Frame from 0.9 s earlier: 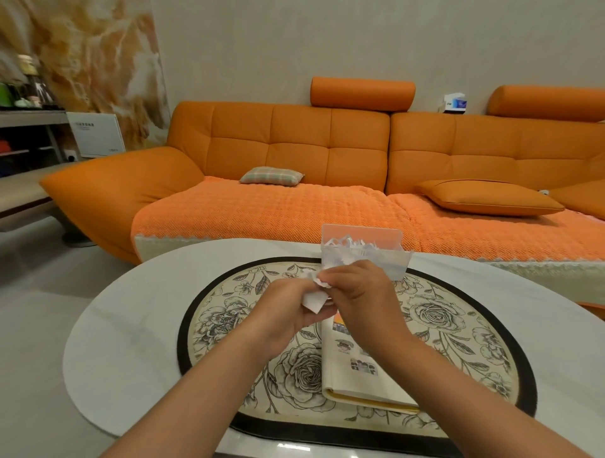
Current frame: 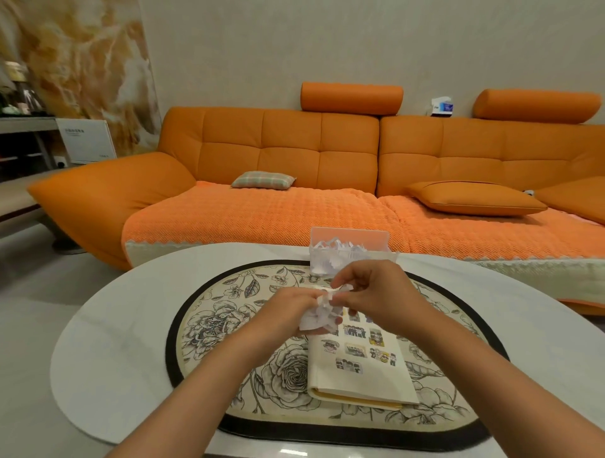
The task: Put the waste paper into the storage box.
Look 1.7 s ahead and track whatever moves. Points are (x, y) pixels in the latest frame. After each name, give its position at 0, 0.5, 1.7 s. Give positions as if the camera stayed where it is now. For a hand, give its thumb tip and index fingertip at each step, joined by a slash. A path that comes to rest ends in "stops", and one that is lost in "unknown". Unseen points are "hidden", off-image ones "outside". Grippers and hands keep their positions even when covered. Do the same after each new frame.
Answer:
crumpled white waste paper: (321, 311) (332, 301) (347, 243)
left hand: (322, 302)/(336, 302) (340, 302)/(334, 273) (346, 239)/(348, 230)
right hand: (330, 298)/(332, 287) (343, 297)/(341, 295) (382, 222)/(377, 222)

